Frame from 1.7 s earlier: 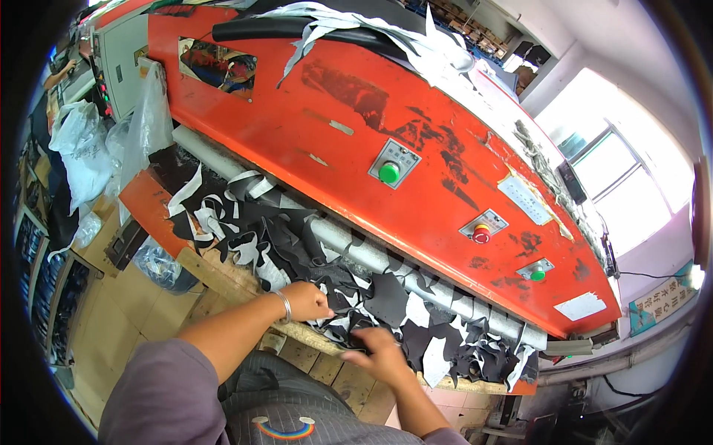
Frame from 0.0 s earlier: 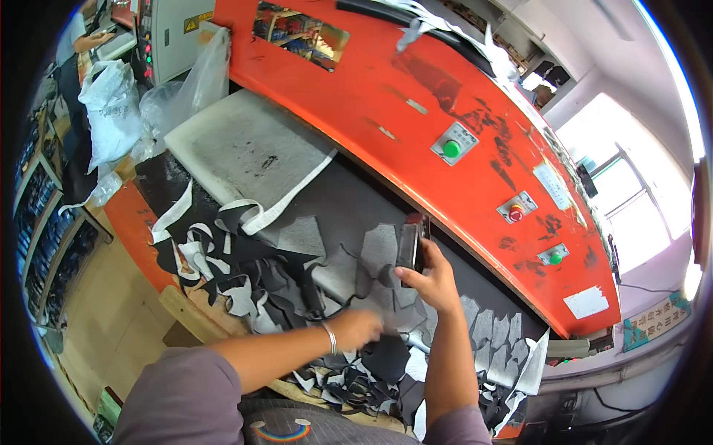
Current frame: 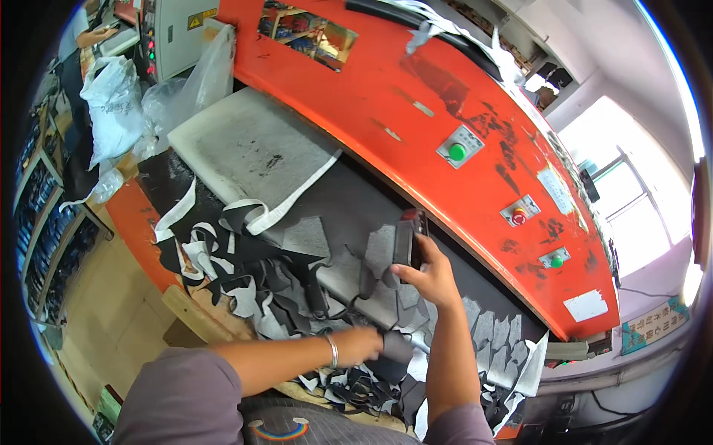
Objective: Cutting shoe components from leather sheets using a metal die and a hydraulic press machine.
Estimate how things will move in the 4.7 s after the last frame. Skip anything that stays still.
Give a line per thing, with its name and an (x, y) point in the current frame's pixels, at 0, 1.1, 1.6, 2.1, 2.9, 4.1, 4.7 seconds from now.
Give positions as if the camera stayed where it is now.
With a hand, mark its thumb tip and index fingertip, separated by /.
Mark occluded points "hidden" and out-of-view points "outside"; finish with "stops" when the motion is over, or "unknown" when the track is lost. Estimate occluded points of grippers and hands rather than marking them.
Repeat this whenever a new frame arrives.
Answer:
metal cutting die: (408, 239) (351, 219) (353, 217) (351, 215) stops
left hand: (370, 348)/(372, 342) (320, 269)/(324, 248) (322, 271)/(327, 248) (318, 240)/(324, 218) (318, 259)/(323, 238) (307, 267)/(313, 245) (308, 266)/(314, 245)
right hand: (390, 268)/(404, 240) (345, 261)/(385, 231) (352, 261)/(385, 218) (353, 259)/(383, 215) (350, 256)/(380, 226) (365, 255)/(384, 227) (360, 257)/(379, 224)

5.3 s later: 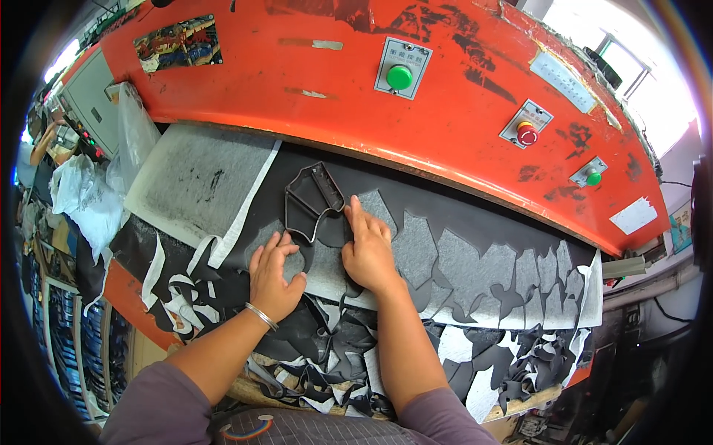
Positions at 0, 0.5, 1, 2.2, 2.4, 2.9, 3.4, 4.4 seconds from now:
metal cutting die: (313, 201) (308, 210) (308, 210) (308, 210) (308, 210) (323, 286) (430, 423) (511, 407)
stack of grey-backed cut leather pieces: hidden hidden hidden hidden hidden (272, 295) (414, 402) (385, 392)
left hand: (299, 277)/(294, 250) (296, 263)/(290, 242) (444, 161)/(437, 173) (268, 382)/(251, 391) (269, 394)/(263, 396) (279, 282)/(279, 262) (416, 411)/(421, 384) (375, 384)/(377, 372)
right hand: (354, 245)/(360, 200) (431, 207)/(460, 181) (614, 204)/(622, 214) (326, 208)/(336, 178) (301, 234)/(323, 201) (317, 291)/(325, 286) (444, 420)/(445, 394) (413, 422)/(444, 390)

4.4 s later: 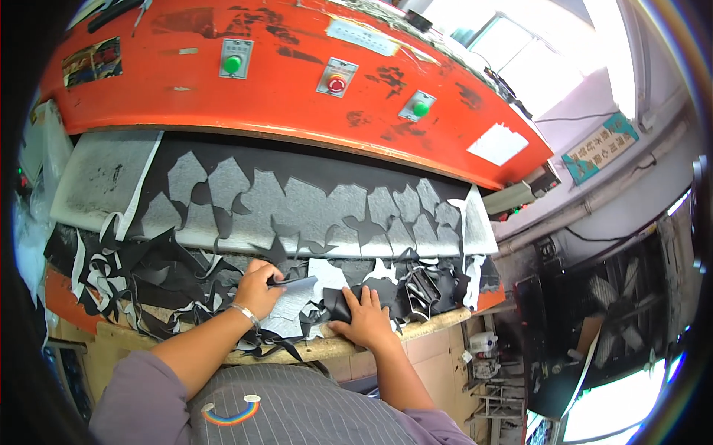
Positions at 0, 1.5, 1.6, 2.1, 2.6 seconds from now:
stack of black cut leather pieces: (339, 304) (326, 285) (325, 283) (357, 296) (260, 289)
stack of grey-backed cut leather pieces: (291, 296) (259, 314) (259, 316) (326, 349) (259, 309)
left hand: (280, 290)/(277, 278) (246, 310)/(242, 299) (245, 313)/(243, 303) (312, 346)/(321, 340) (243, 292)/(219, 262)
right hand: (332, 325)/(347, 288) (335, 287)/(341, 271) (335, 285)/(343, 266) (379, 300)/(379, 288) (276, 269)/(253, 252)

